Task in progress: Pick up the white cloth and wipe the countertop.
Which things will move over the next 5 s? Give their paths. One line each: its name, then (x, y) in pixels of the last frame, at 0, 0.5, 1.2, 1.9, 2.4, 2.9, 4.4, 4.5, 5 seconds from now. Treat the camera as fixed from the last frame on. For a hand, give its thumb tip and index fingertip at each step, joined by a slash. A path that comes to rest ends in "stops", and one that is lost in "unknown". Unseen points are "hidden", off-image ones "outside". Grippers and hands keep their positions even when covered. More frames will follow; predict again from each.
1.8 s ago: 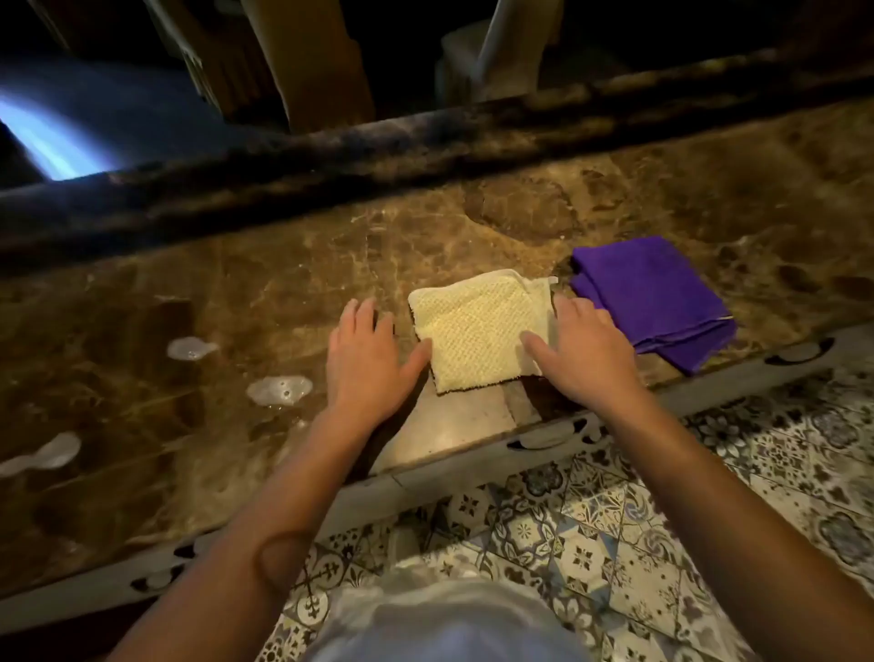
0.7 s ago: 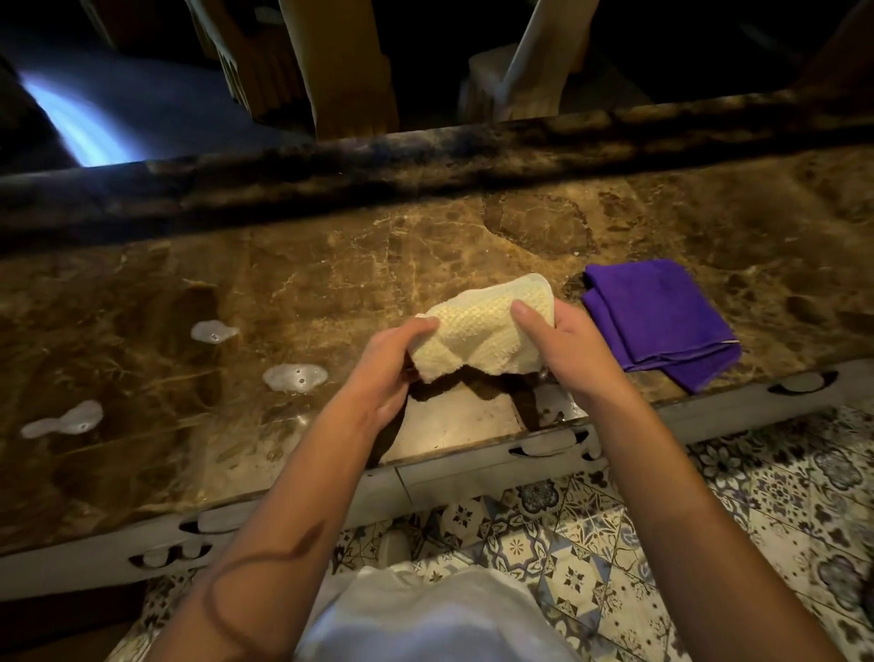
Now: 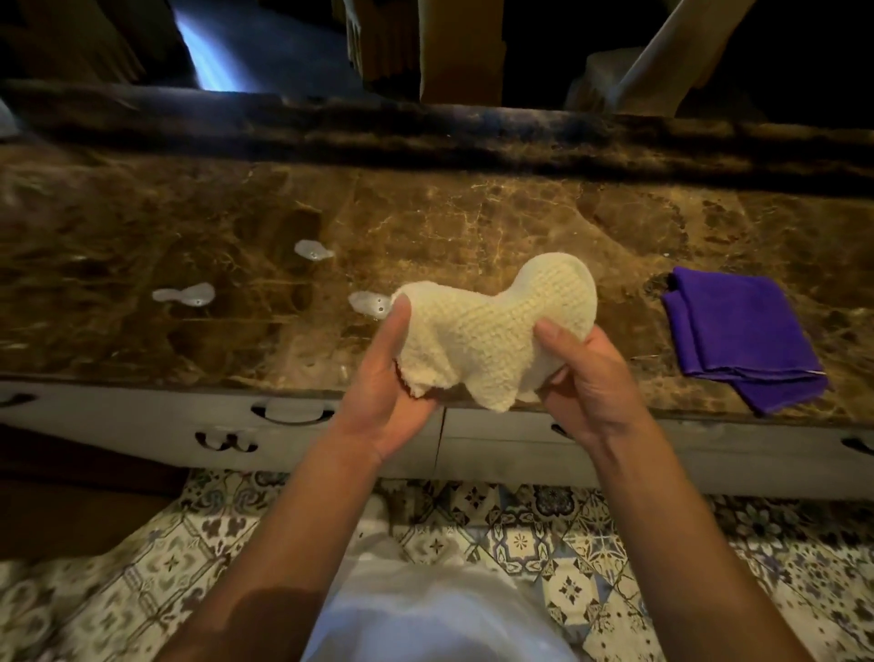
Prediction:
off-white cloth: (492, 334) (327, 344) (336, 227) (398, 299) (391, 240) (381, 254) (318, 305) (327, 294) (352, 236)
left hand: (424, 297)/(468, 292) (265, 308)/(309, 325) (225, 225)/(239, 237) (234, 200)/(233, 180) (232, 196)/(227, 171) (224, 198)/(227, 174) (193, 196)/(216, 174) stops
right hand: (531, 327)/(522, 300) (371, 308)/(352, 311) (351, 210)/(339, 211) (367, 299)/(389, 272) (358, 241)/(385, 215) (349, 253)/(379, 228) (287, 291)/(329, 278) (298, 280)/(340, 267) (325, 225)/(364, 216)

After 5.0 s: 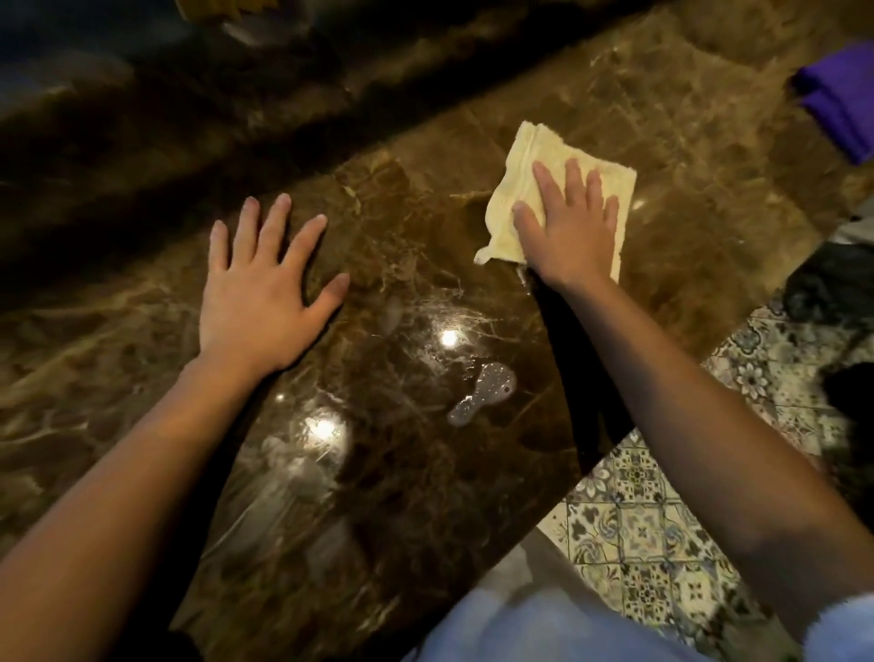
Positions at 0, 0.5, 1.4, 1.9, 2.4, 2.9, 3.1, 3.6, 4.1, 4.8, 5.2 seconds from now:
off-white cloth: (560, 201) (609, 254) (621, 236) (491, 300) (644, 306) (563, 289) (530, 231) (527, 413) (490, 255) (552, 386) (496, 306)
right hand: (522, 205)/(544, 168) (572, 255)/(601, 222) (588, 236)/(613, 200) (471, 318)/(451, 274) (665, 306)/(653, 263) (524, 303)/(512, 266) (495, 234)/(485, 204) (505, 431)/(473, 397) (442, 276)/(442, 227) (517, 420)/(495, 370) (454, 341)/(438, 287)

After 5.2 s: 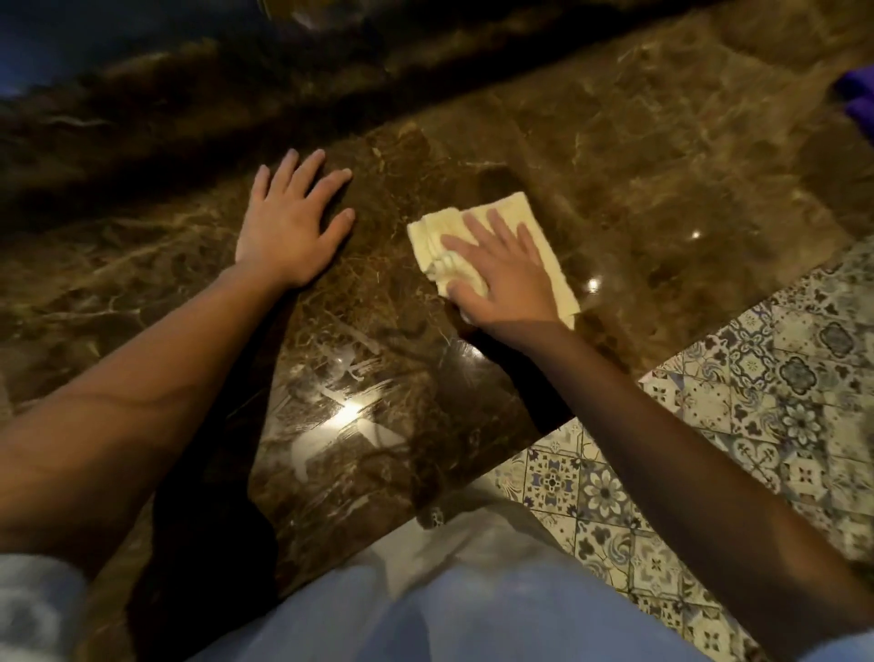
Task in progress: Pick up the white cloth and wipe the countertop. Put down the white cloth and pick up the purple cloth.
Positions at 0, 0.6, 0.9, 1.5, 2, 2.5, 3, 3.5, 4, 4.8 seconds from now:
off-white cloth: (492, 259) (515, 298) (450, 341) (465, 317) (425, 176) (460, 418) (582, 359) (503, 444) (473, 556) (815, 468)
left hand: (349, 210)/(341, 169) (277, 367)/(244, 324) (281, 374)/(240, 332) (281, 375)/(241, 333) (278, 373)/(240, 333) (278, 373)/(239, 333) (277, 376)/(240, 335) (278, 379)/(240, 337) (279, 395)/(273, 362) (755, 441)/(772, 435)
right hand: (449, 286)/(442, 239) (503, 280)/(492, 258) (436, 359)/(408, 328) (471, 315)/(457, 288) (411, 153)/(401, 160) (448, 405)/(454, 410) (589, 345)/(569, 316) (485, 473)/(482, 431) (472, 522)/(464, 507) (840, 412)/(802, 401)

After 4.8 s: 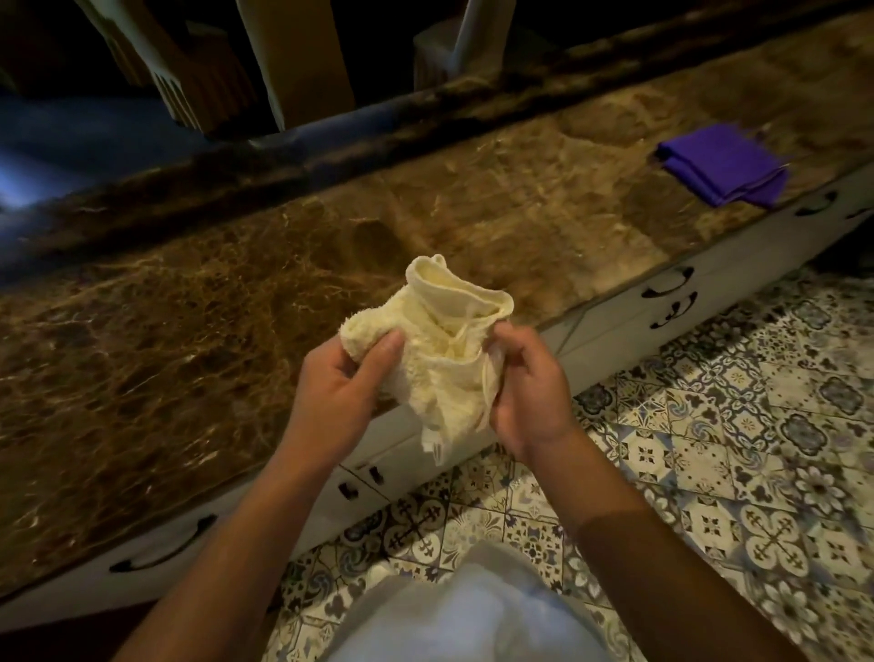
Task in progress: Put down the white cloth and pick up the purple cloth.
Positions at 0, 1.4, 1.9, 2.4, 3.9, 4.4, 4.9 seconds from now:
off-white cloth: (437, 348) (620, 208) (623, 219) (605, 212) (627, 209) stops
purple cloth: (724, 165) (724, 165) (724, 165) (724, 165) (709, 179) (719, 158) (674, 156)
left hand: (397, 332)/(408, 328) (621, 168)/(626, 191) (613, 178)/(628, 182) (604, 165)/(598, 197) (706, 145)/(681, 155) (713, 128)/(687, 132) (680, 124)/(669, 138)
right hand: (485, 323)/(451, 314) (676, 143)/(662, 140) (669, 155)/(660, 160) (648, 157)/(644, 175) (736, 136)/(741, 151) (742, 111)/(736, 120) (711, 129)/(676, 125)

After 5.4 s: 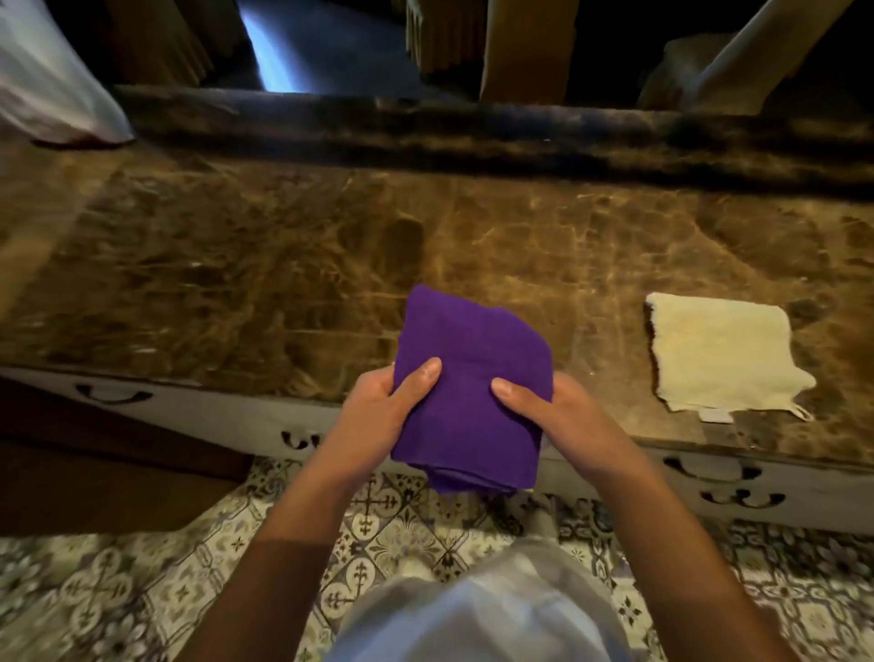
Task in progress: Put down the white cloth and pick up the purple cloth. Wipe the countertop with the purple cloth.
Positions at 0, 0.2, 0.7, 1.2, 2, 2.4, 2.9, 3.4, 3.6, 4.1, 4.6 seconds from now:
purple cloth: (471, 390) (428, 381) (385, 343) (461, 225) (431, 234) (362, 200) (361, 309) (275, 237) (241, 320) (470, 272) (357, 368)
left hand: (442, 355)/(458, 369) (385, 345)/(411, 351) (342, 324)/(357, 327) (251, 275)/(261, 274) (187, 268)/(185, 241) (187, 268)/(183, 241) (126, 307)/(121, 278) (120, 304)/(119, 277) (118, 303)/(119, 280) (181, 315)/(164, 290) (186, 317)/(168, 289)
right hand: (488, 379)/(477, 368) (450, 363)/(437, 369) (414, 325)/(399, 325) (443, 248)/(454, 242) (377, 243)/(398, 221) (311, 212)/(329, 194) (301, 316)/(327, 284) (228, 257)/(234, 227) (185, 351)/(185, 317) (418, 277)/(442, 250) (309, 402)/(312, 359)

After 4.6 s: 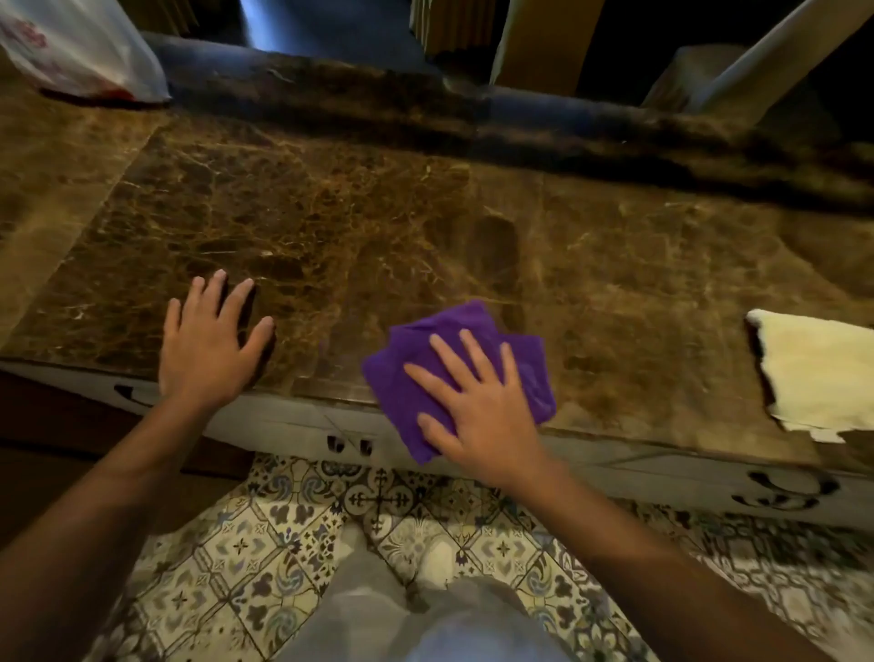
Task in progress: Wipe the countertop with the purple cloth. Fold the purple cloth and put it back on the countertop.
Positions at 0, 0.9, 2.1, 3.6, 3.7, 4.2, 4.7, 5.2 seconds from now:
purple cloth: (457, 378) (503, 316) (414, 312) (272, 386) (275, 397) (357, 448) outside outside
left hand: (264, 316)/(239, 282) (263, 319)/(239, 285) (175, 304)/(158, 280) (162, 332)/(174, 295) (179, 344)/(184, 296) (319, 446)/(330, 415) outside outside
right hand: (421, 418)/(416, 369) (458, 332)/(474, 293) (369, 334)/(387, 296) (234, 397)/(252, 381) (246, 392)/(263, 390) (428, 373)/(345, 390) outside outside

